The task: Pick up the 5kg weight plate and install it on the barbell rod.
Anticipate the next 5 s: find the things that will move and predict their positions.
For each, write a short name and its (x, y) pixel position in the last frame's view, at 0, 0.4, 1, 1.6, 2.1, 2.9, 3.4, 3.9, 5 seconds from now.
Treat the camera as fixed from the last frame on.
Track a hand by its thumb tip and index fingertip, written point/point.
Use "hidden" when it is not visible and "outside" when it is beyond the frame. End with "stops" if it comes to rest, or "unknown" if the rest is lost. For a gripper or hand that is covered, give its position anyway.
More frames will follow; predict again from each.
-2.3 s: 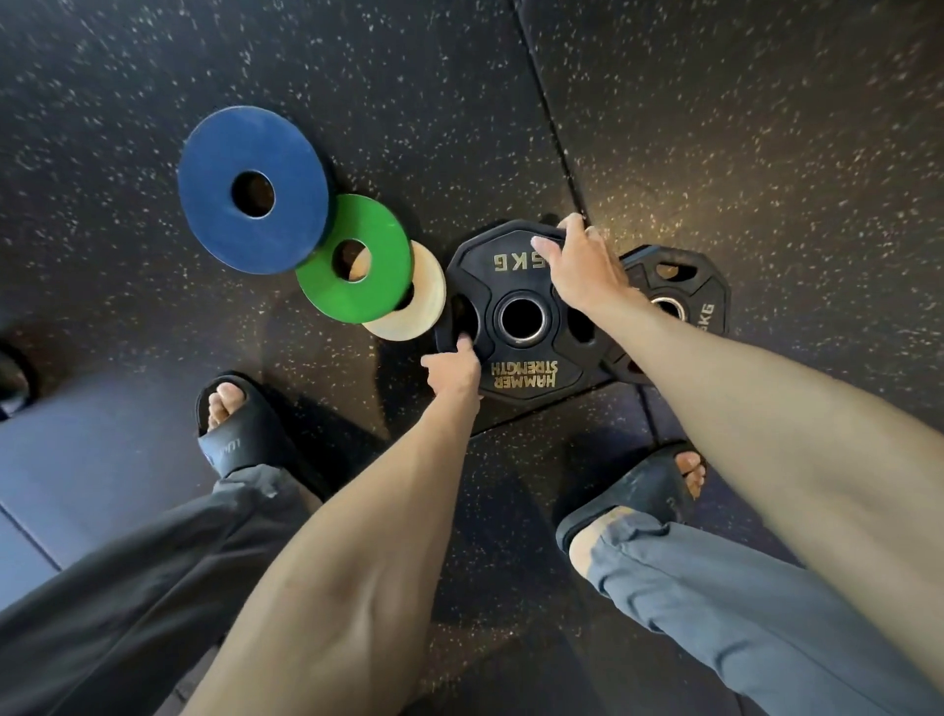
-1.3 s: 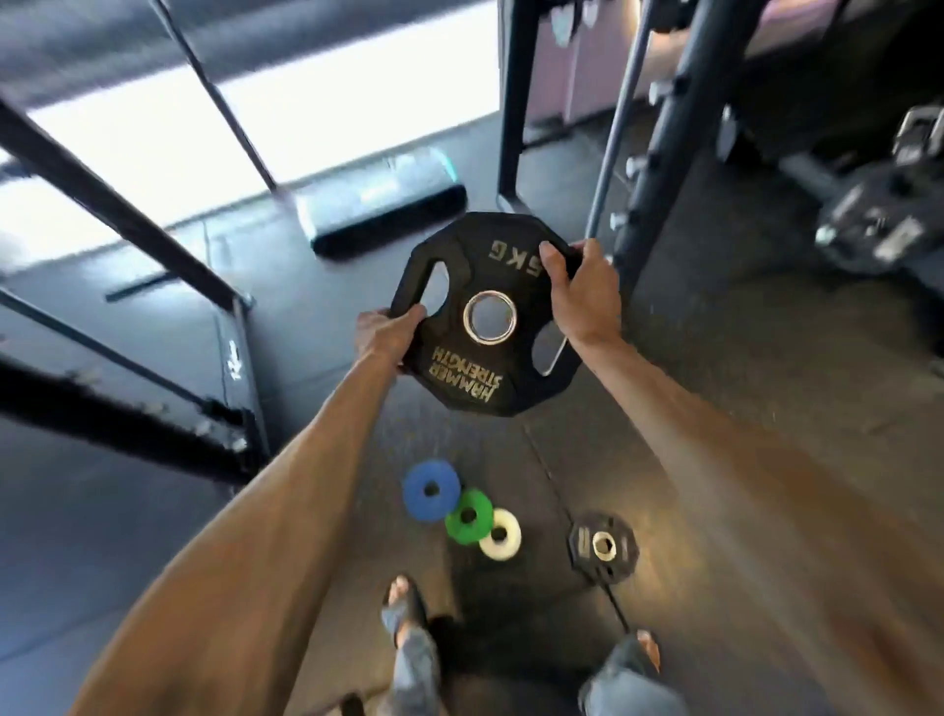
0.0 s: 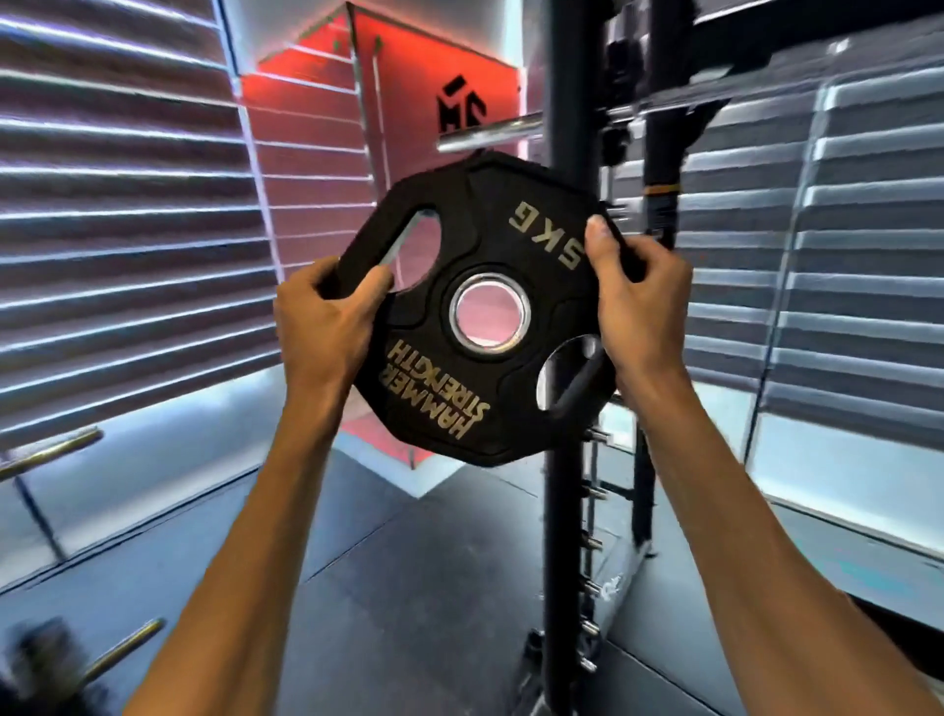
black 5kg weight plate: (488, 313) (363, 307) (359, 273) (406, 257) (466, 249) (542, 253) (555, 262) stops
left hand: (376, 268)/(375, 276) (284, 282)/(285, 288) (313, 256)/(312, 261) (376, 244)/(376, 250) (453, 240)/(453, 245) (565, 253)/(565, 257) (584, 270)/(584, 275) (599, 272)/(598, 277) (583, 265)/(594, 262)
right hand: (582, 222)/(572, 259) (402, 242)/(405, 263) (381, 230)/(384, 242) (416, 225)/(418, 232) (475, 225)/(481, 232) (561, 240)/(565, 248) (568, 255)/(568, 263) (575, 258)/(582, 265) (571, 268)/(576, 273)

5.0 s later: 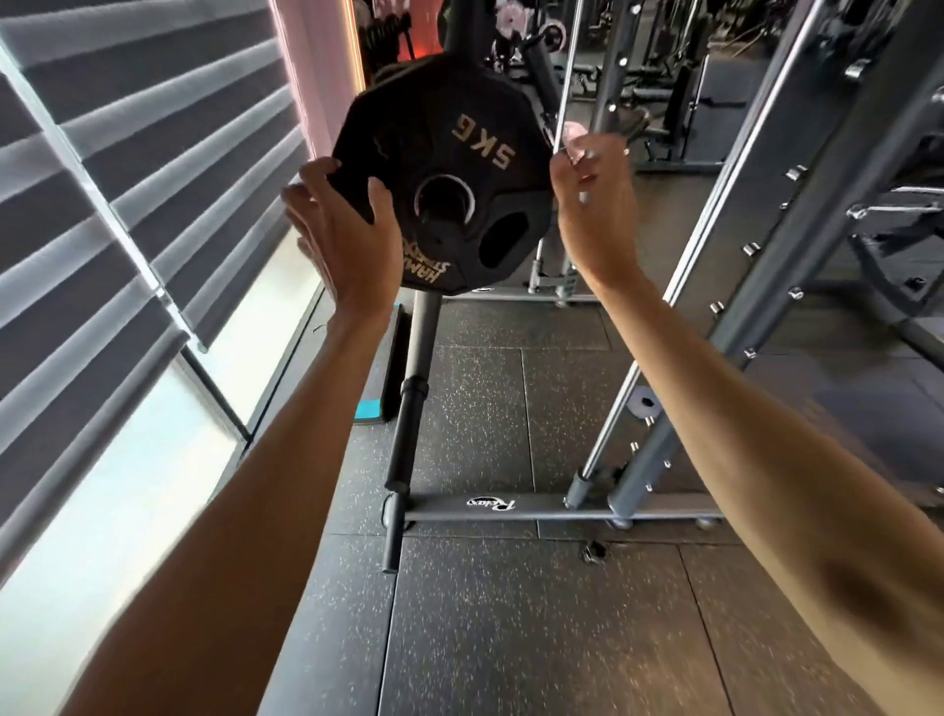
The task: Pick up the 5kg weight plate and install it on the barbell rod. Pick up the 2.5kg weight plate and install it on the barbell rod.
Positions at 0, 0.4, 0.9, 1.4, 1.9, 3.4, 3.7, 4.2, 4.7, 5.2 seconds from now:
black 5kg weight plate: (445, 192) (414, 172) stops
black 2.5kg weight plate: hidden hidden (688, 344) (688, 344) (688, 344) (688, 344) (688, 344) (689, 344) (695, 340) (725, 277)
left hand: (381, 185)/(344, 165) (768, 239)/(763, 227) outside outside (909, 397)/(896, 405) (746, 289)/(746, 296) (713, 324)/(706, 330) (677, 338)/(666, 339) (681, 336)/(675, 338) (720, 280)/(713, 283)
right hand: (567, 157)/(578, 162) (823, 257)/(806, 270) outside outside (943, 414)/outside (754, 281)/(758, 286) (727, 314)/(724, 316) (704, 347)/(706, 345) (711, 337)/(712, 333) (735, 268)/(729, 265)

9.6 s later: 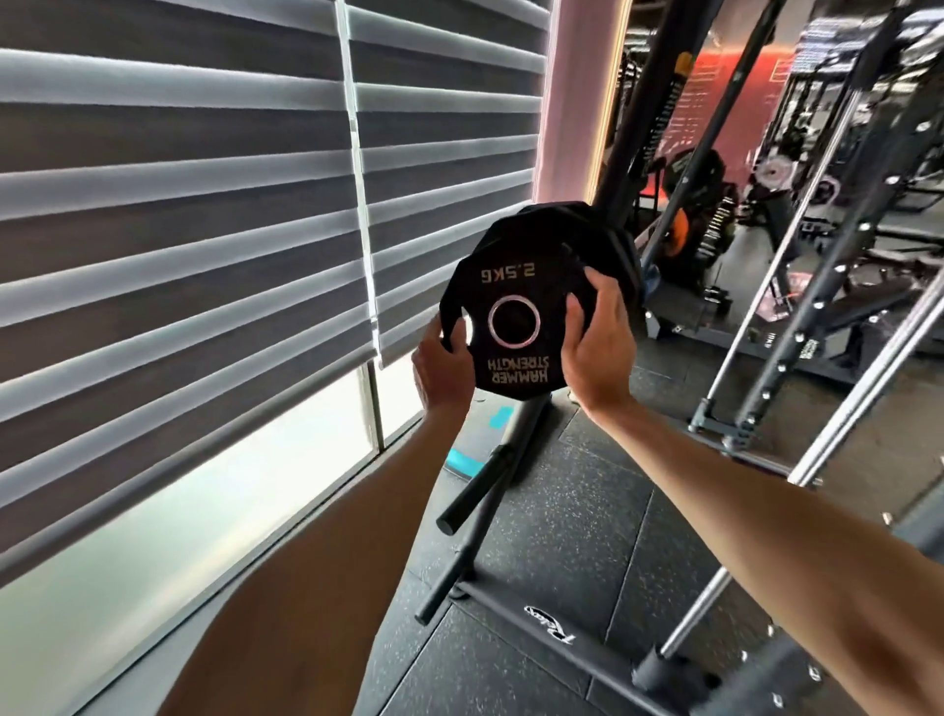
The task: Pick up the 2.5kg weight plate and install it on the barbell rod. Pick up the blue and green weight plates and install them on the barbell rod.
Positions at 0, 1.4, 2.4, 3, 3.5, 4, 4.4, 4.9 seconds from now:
left hand: (456, 321)/(456, 316) outside outside outside outside (884, 600)/(881, 608) (844, 639)/(810, 614) (841, 644)/(805, 606)
right hand: (576, 296)/(587, 275) outside outside outside outside (913, 603)/(912, 608) (875, 637)/(853, 622) (867, 644)/(854, 631)

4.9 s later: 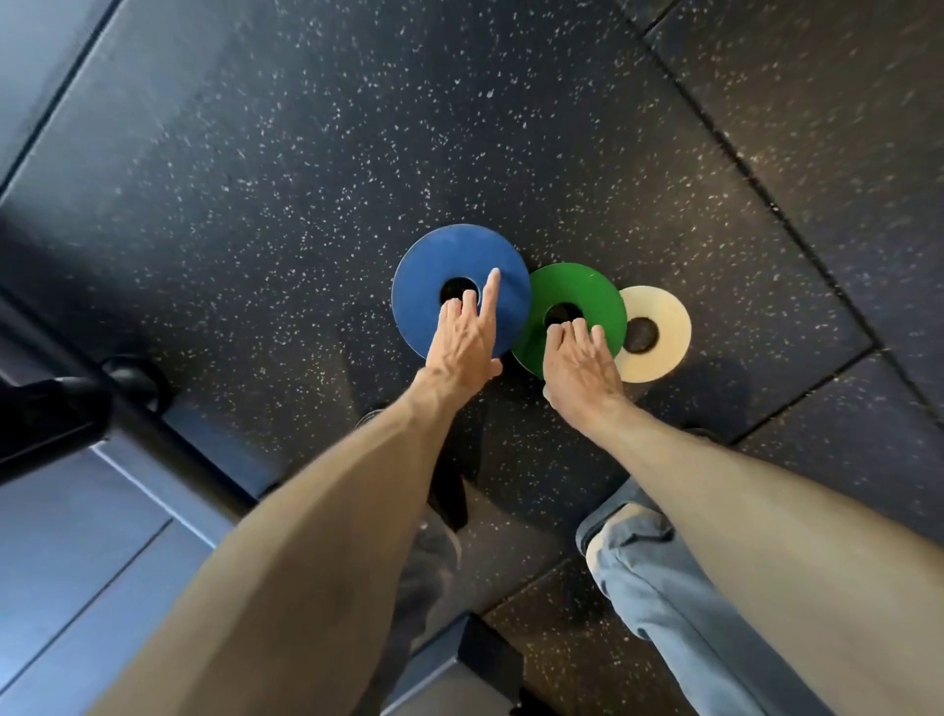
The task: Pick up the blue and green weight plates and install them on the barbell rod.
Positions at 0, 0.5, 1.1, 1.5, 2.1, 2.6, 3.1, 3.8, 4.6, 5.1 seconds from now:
blue weight plate: (460, 294) (533, 448) hidden hidden hidden outside outside hidden hidden hidden
green weight plate: (566, 317) (644, 509) hidden hidden hidden outside hidden hidden hidden hidden
left hand: (494, 366)/(486, 274) (463, 530)/(510, 438) unknown
right hand: (558, 382)/(561, 352) (631, 567)/(621, 505) unknown

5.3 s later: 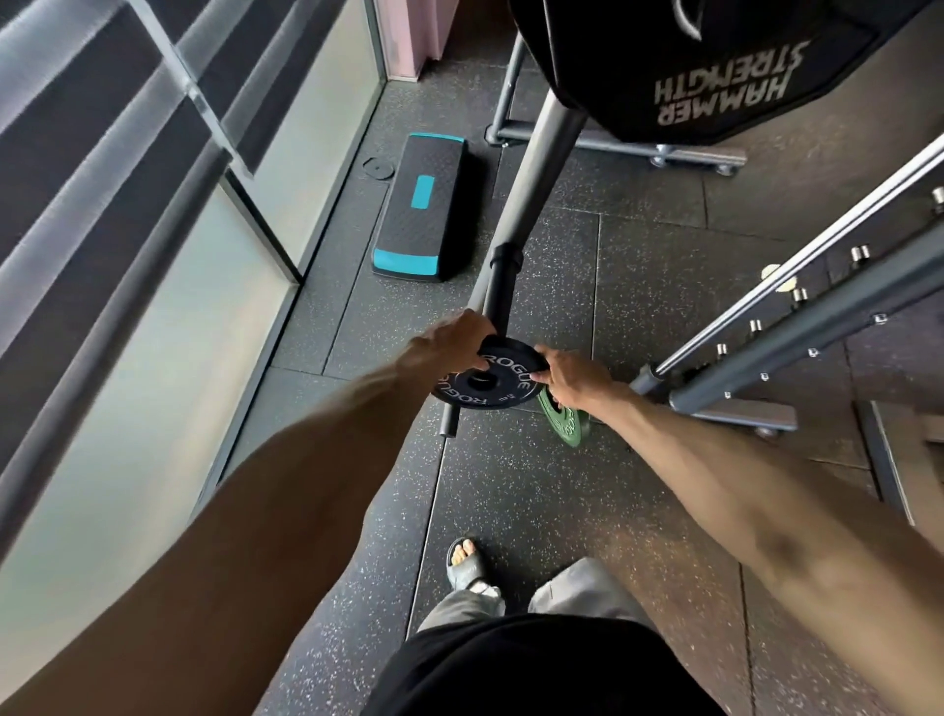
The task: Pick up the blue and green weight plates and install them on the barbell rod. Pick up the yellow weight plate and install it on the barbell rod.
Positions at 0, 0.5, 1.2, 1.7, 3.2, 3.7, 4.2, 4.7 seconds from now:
blue weight plate: (488, 375) (506, 325) (508, 293) (502, 281) (502, 281) (502, 281) hidden hidden
green weight plate: (562, 413) (567, 377) (573, 372) (514, 404) (514, 318) (479, 316) (479, 316) hidden
left hand: (485, 371)/(486, 345) (492, 314)/(498, 298) (474, 281)/(476, 246) (469, 386)/(473, 380) (502, 294)/(511, 281) (649, 418)/(648, 407) (869, 576)/(843, 562) outside
right hand: (535, 373)/(531, 346) (556, 319)/(544, 303) (569, 342)/(572, 324) (507, 373)/(505, 370) (528, 303)/(536, 302) (696, 448)/(703, 461) (916, 629)/(902, 638) outside

